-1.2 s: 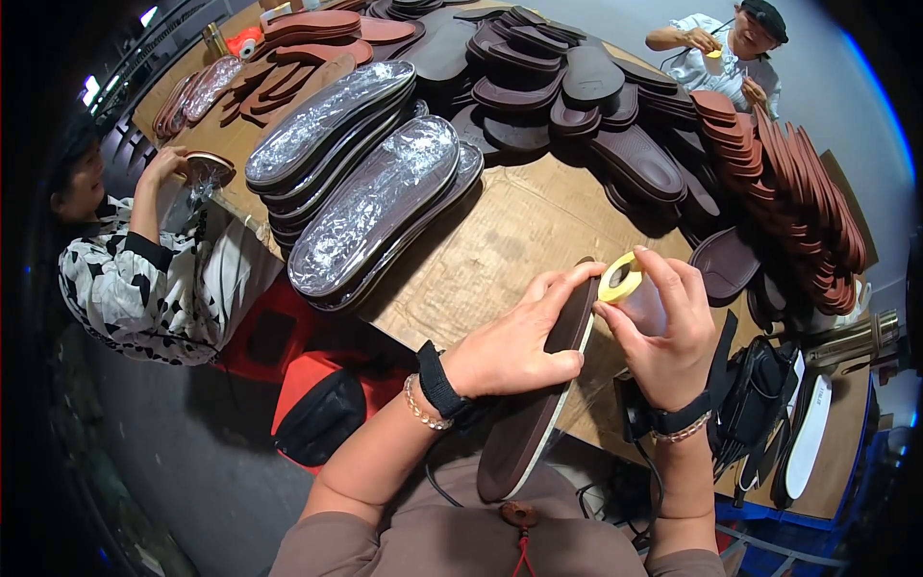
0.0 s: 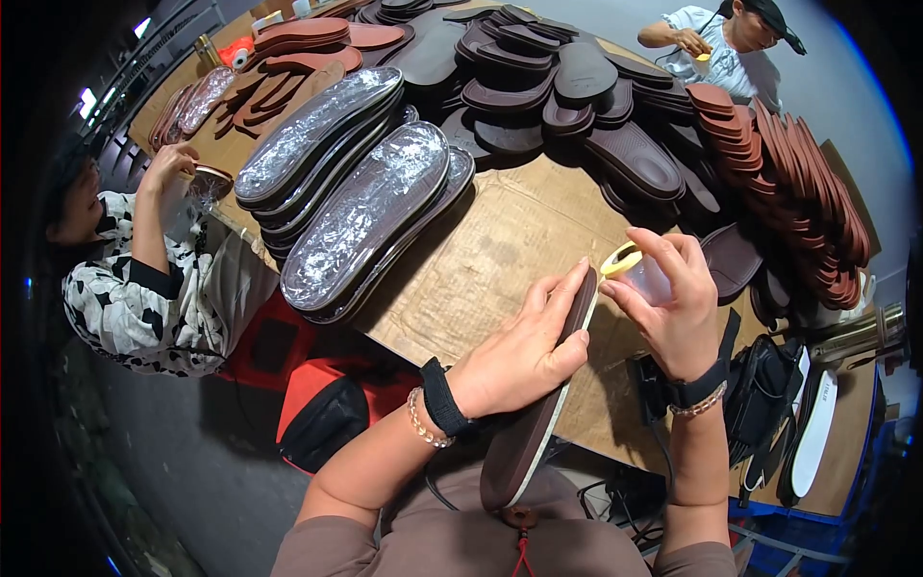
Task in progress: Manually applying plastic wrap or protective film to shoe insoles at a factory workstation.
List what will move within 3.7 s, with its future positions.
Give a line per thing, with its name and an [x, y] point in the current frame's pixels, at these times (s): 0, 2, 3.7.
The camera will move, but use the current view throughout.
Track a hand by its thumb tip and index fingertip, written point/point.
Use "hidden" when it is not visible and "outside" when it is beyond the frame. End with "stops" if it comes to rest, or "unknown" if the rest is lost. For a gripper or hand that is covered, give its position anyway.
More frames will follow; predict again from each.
dark brown insole stack with pale edge: [539, 408] [541, 376] [543, 384]
plastic film roll with yellow end: [639, 274] [615, 271] [627, 276]
left hand: [577, 338]/[575, 263] [349, 528]/[394, 472] unknown
right hand: [610, 286]/[636, 231] [590, 281]/[614, 237] [599, 282]/[624, 235]

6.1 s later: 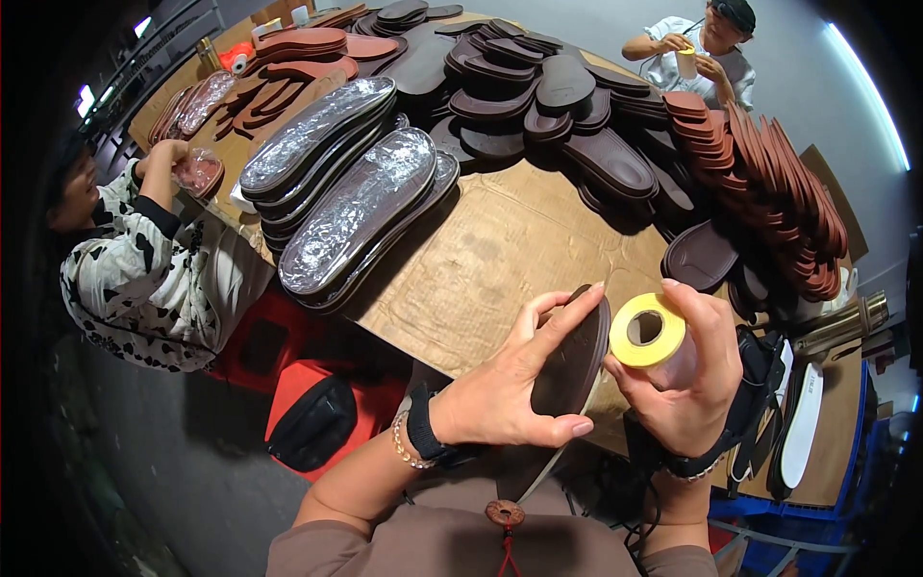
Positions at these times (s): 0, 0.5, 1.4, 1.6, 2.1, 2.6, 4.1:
dark brown insole stack with pale edge: [562, 387] [560, 385] [568, 379] [572, 381] [573, 379] [571, 379] [620, 266]
plastic film roll with yellow end: [658, 340] [655, 339] [666, 344] [668, 308] [660, 302] [651, 306] [760, 222]
left hand: [583, 439]/[595, 288] [577, 433]/[596, 288] [582, 402]/[591, 297] [587, 408]/[600, 299] [586, 403]/[599, 295] [586, 401]/[596, 297] [607, 342]/[660, 170]
right hand: [613, 358]/[668, 285] [614, 355]/[663, 282] [616, 386]/[675, 283] [618, 340]/[682, 251] [616, 332]/[671, 249] [606, 332]/[663, 255] [684, 249]/[776, 147]

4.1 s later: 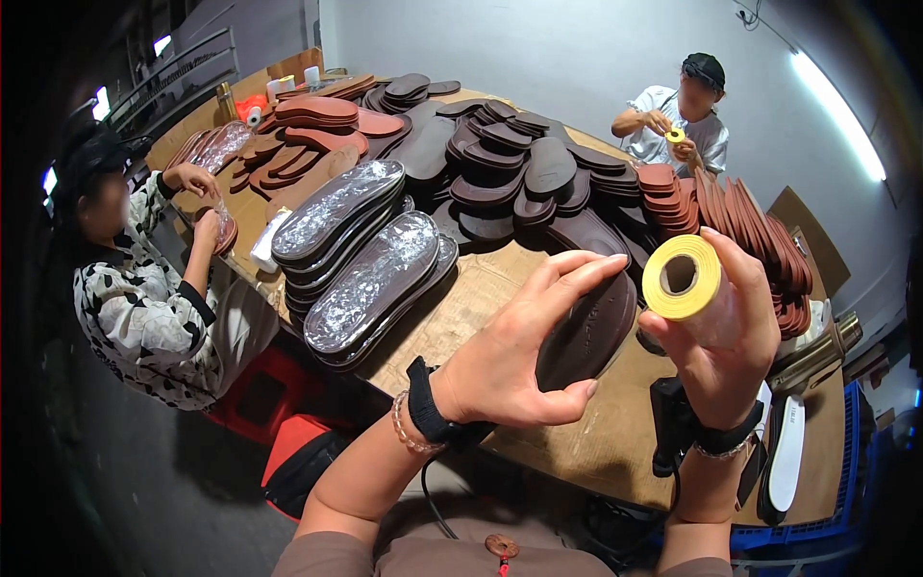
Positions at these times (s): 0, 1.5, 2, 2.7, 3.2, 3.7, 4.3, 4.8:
dark brown insole stack with pale edge: [586, 335] [578, 391] [561, 426] [541, 456] [531, 441] [524, 429] [526, 392] [522, 393]
plastic film roll with yellow end: [692, 291] [684, 317] [660, 374] [655, 434] [638, 424] [599, 444] [574, 453] [583, 430]
left hand: [579, 392]/[616, 260] [584, 426]/[614, 327] [575, 477]/[576, 353] [563, 526]/[574, 412] unknown
right hand: [634, 318]/[706, 231] [634, 343]/[698, 267] [603, 407]/[677, 316] [604, 487]/[666, 380] [592, 452]/[649, 373] [556, 472]/[607, 407] [538, 486]/[580, 421] [555, 457]/[591, 401]

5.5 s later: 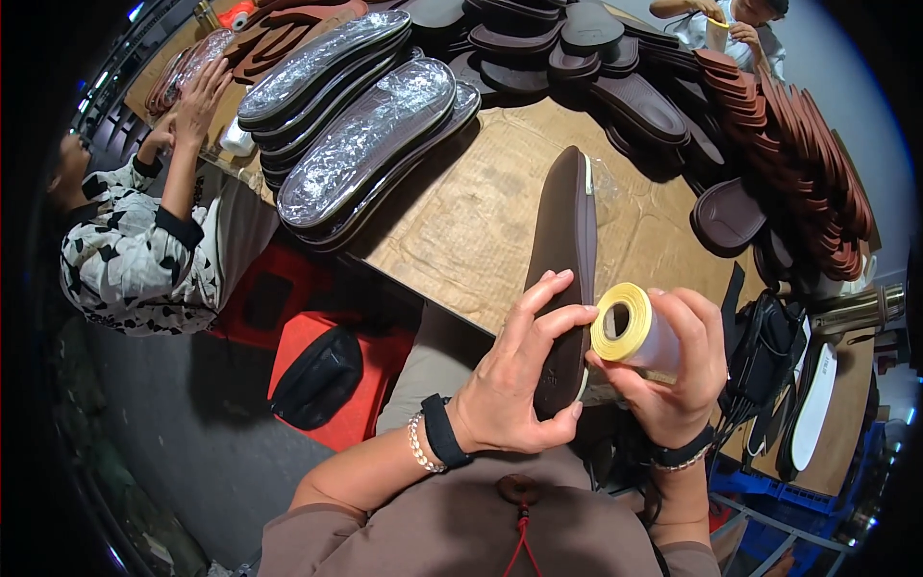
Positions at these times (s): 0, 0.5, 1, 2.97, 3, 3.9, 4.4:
dark brown insole stack with pale edge: [564, 274] [567, 262] hidden [583, 265] stops
plastic film roll with yellow end: [637, 330] [630, 332] [641, 301] [640, 271] [640, 269] [653, 239] [645, 243]
left hand: [569, 406]/[586, 303] [576, 386]/[579, 273] unknown
right hand: [596, 359]/[654, 294] [597, 375]/[641, 291] [609, 322]/[657, 263] [609, 291]/[651, 221] [609, 292]/[652, 220] [618, 260]/[657, 196] [610, 261]/[651, 199]

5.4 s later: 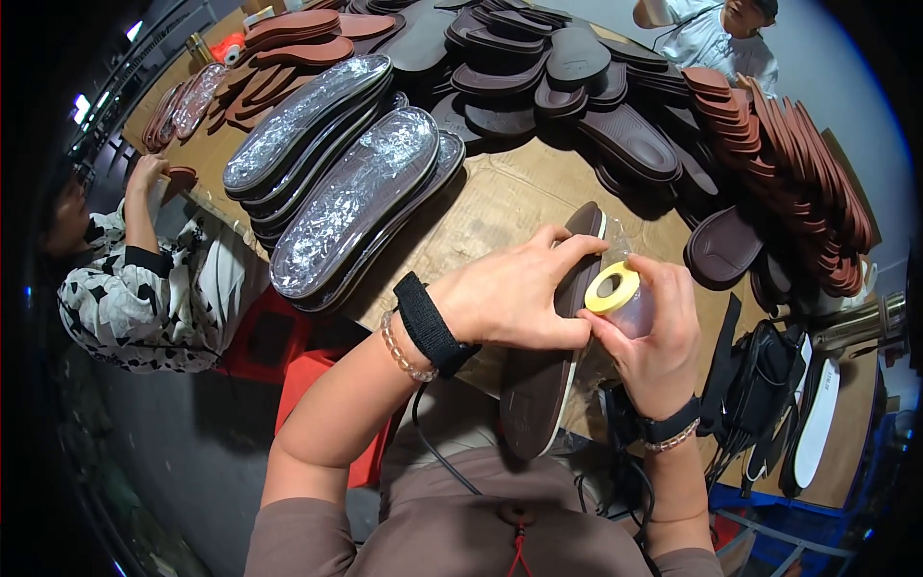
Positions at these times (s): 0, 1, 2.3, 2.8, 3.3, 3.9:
dark brown insole stack with pale edge: [554, 346] [563, 332] [545, 313] [539, 312] [540, 288] [539, 283]
plastic film roll with yellow end: [623, 299] [618, 296] [605, 326] [596, 326] [577, 323] [576, 324]
left hand: [575, 332]/[593, 242] [579, 342]/[600, 243] [552, 345]/[591, 277] [544, 343]/[576, 274] [531, 344]/[560, 271] [532, 343]/[555, 277]
right hand: [589, 315]/[632, 259] [583, 313]/[631, 254] [597, 283]/[623, 254] [613, 283]/[617, 282] [588, 284]/[568, 282] [586, 277]/[571, 291]

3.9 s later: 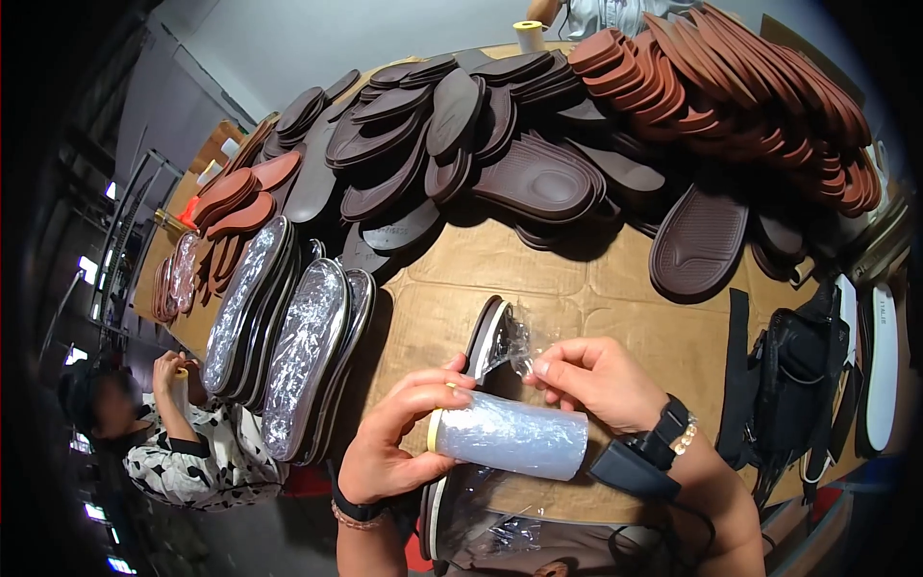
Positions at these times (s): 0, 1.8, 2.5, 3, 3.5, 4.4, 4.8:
dark brown insole stack with pale edge: [456, 408] [456, 410] [463, 422] [465, 424] [456, 423] [463, 419] [468, 426]
left hand: [470, 463]/[465, 401] [466, 458]/[445, 388] [473, 459]/[468, 394] [476, 460]/[476, 394] [471, 461]/[465, 390] [476, 460]/[472, 390] [478, 459]/[476, 392]
right hand: [531, 365]/[523, 382] [577, 356]/[617, 364] [593, 317]/[588, 317] [544, 367]/[543, 353] [565, 364]/[560, 346] [533, 379]/[529, 363] [552, 386]/[550, 376]

